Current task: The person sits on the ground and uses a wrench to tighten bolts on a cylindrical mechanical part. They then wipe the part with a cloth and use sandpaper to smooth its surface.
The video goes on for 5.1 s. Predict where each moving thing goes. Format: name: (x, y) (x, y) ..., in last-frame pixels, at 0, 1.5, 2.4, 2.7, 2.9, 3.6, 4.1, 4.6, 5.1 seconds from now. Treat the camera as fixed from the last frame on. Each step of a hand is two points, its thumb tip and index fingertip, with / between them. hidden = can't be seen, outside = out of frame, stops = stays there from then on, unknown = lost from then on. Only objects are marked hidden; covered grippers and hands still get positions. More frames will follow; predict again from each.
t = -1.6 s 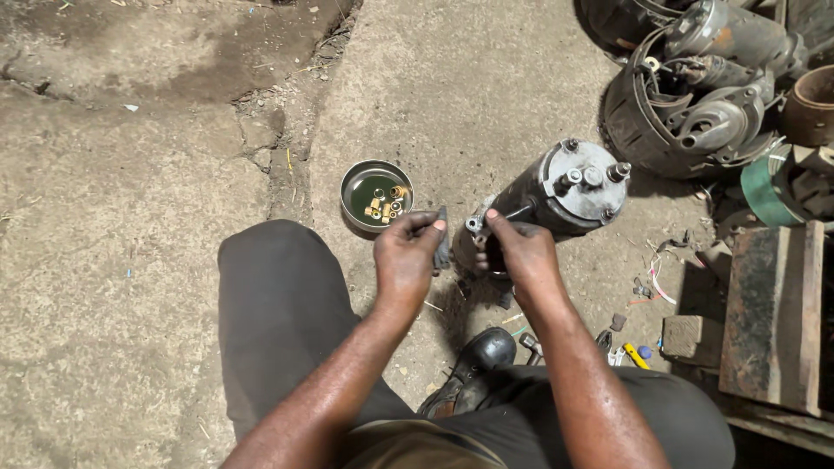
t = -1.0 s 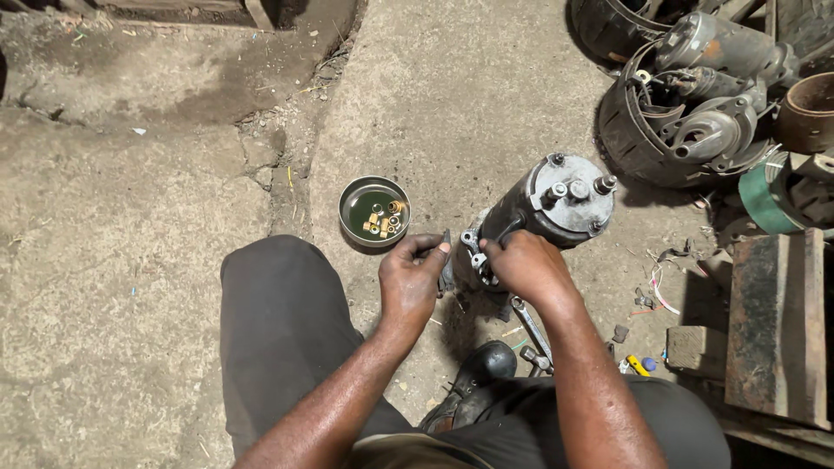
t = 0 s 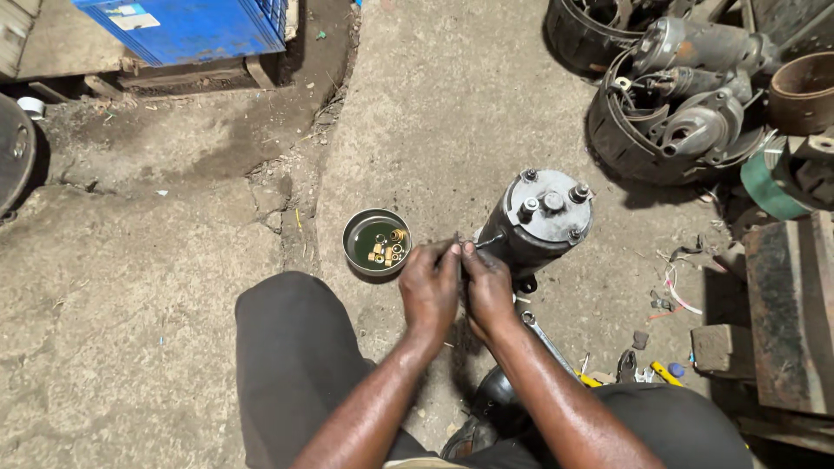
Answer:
small dark piece of sandpaper: (453, 245) (450, 221) (457, 257) (454, 249) (459, 248) (452, 213) (450, 209) (447, 215) (447, 226)

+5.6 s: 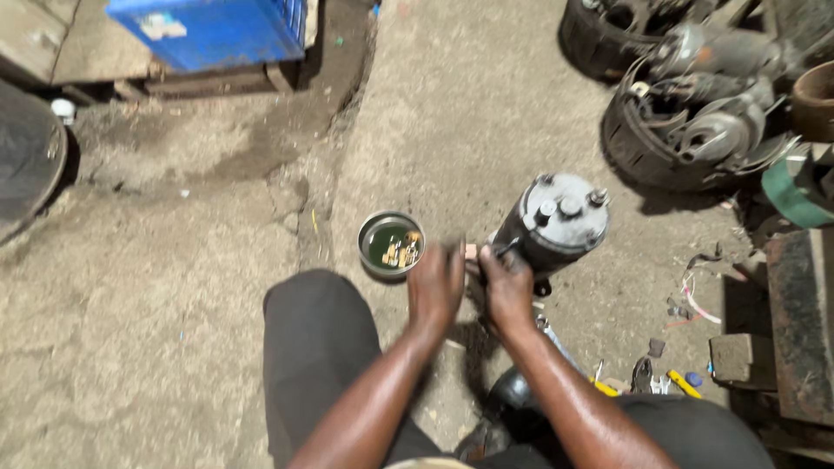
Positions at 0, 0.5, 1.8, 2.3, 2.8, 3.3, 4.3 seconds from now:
small dark piece of sandpaper: (457, 250) (467, 261) (472, 261) (462, 258) (466, 242) (462, 224) (453, 245)

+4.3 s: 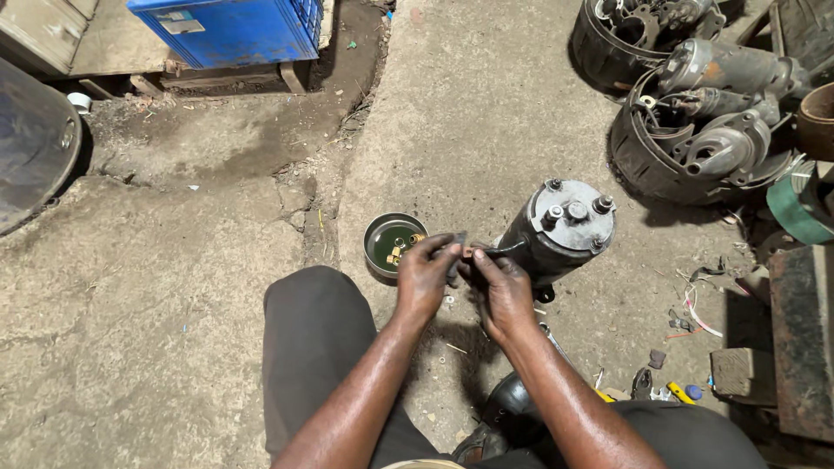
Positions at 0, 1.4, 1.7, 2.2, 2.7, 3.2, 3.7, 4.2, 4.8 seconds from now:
small dark piece of sandpaper: (456, 244) (463, 252) (463, 247) (466, 262) (447, 236) (471, 267) (470, 256) (464, 251) (467, 248)

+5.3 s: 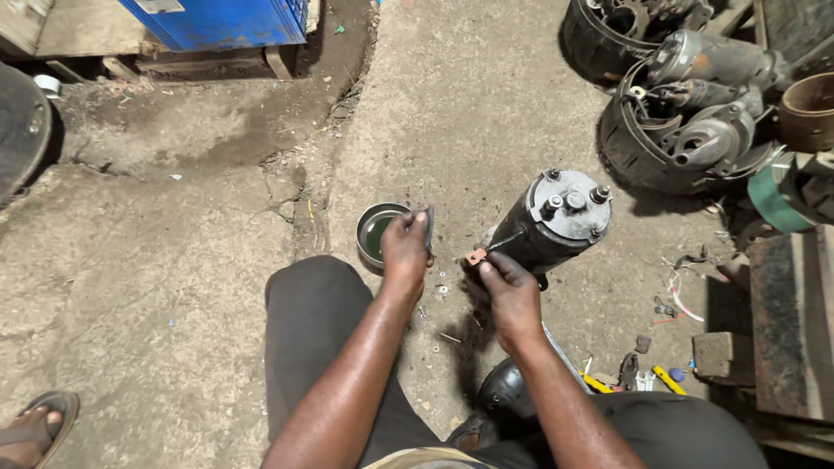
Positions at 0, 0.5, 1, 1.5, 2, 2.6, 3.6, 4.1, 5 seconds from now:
small dark piece of sandpaper: (429, 229) (455, 245) (462, 238) (455, 256) (442, 235) (453, 249) (462, 247) (463, 220) (471, 228)
motor lead with copper terminal lug: (477, 257) (467, 235) (471, 236) (477, 238) (466, 243) (465, 240) (466, 241) (469, 236) (470, 245)
left hand: (422, 219)/(426, 221) (451, 234)/(458, 221) (462, 226)/(459, 236) (457, 230)/(462, 246) (453, 239)/(440, 219) (455, 240)/(452, 228) (465, 249)/(463, 237) (459, 240)/(458, 230) (462, 244)/(460, 239)
right hand: (484, 262)/(481, 254) (473, 236)/(476, 226) (478, 238)/(476, 239) (489, 239)/(475, 243) (480, 238)/(473, 245) (475, 231)/(468, 247) (478, 238)/(464, 251) (479, 234)/(466, 247) (479, 241)/(470, 258)

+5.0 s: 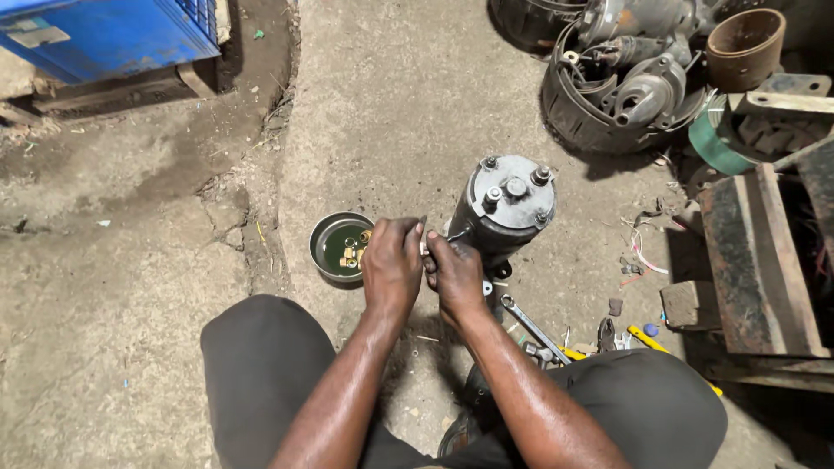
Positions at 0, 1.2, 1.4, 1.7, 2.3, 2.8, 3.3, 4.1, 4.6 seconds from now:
small dark piece of sandpaper: (421, 228) (416, 236) (411, 263) (410, 260) (412, 238) (409, 246) (397, 238) (404, 257) (411, 265)
left hand: (414, 246)/(412, 241) (414, 246)/(413, 239) (409, 249)/(405, 239) (411, 251)/(405, 241) (411, 245)/(409, 237) (410, 247)/(410, 239) (395, 243)/(395, 235) (405, 249)/(402, 239) (413, 262)/(411, 251)

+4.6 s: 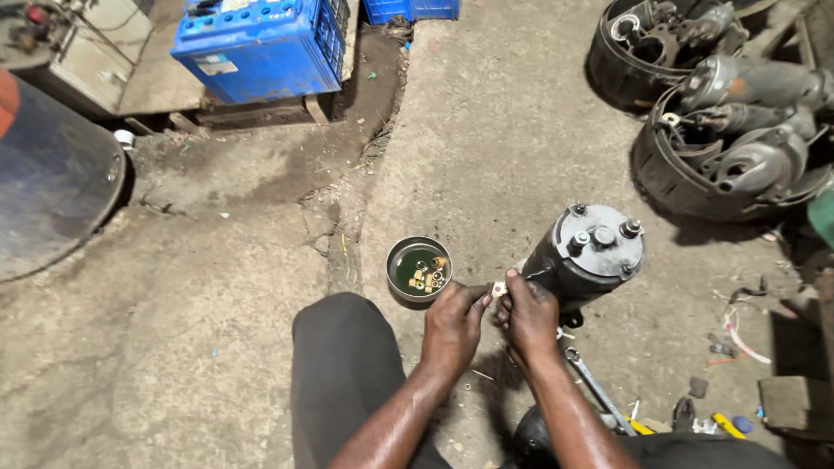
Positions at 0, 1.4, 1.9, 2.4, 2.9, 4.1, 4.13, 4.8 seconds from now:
small dark piece of sandpaper: (483, 292) (469, 264) (483, 273) (492, 271) (490, 280) (489, 255) (489, 258) (489, 264)
left hand: (486, 289)/(485, 278) (472, 272)/(466, 258) (487, 279)/(483, 278) (485, 282)/(484, 272) (488, 277)/(485, 269) (486, 275)/(482, 270) (486, 276)/(484, 269) (490, 276)/(488, 266)

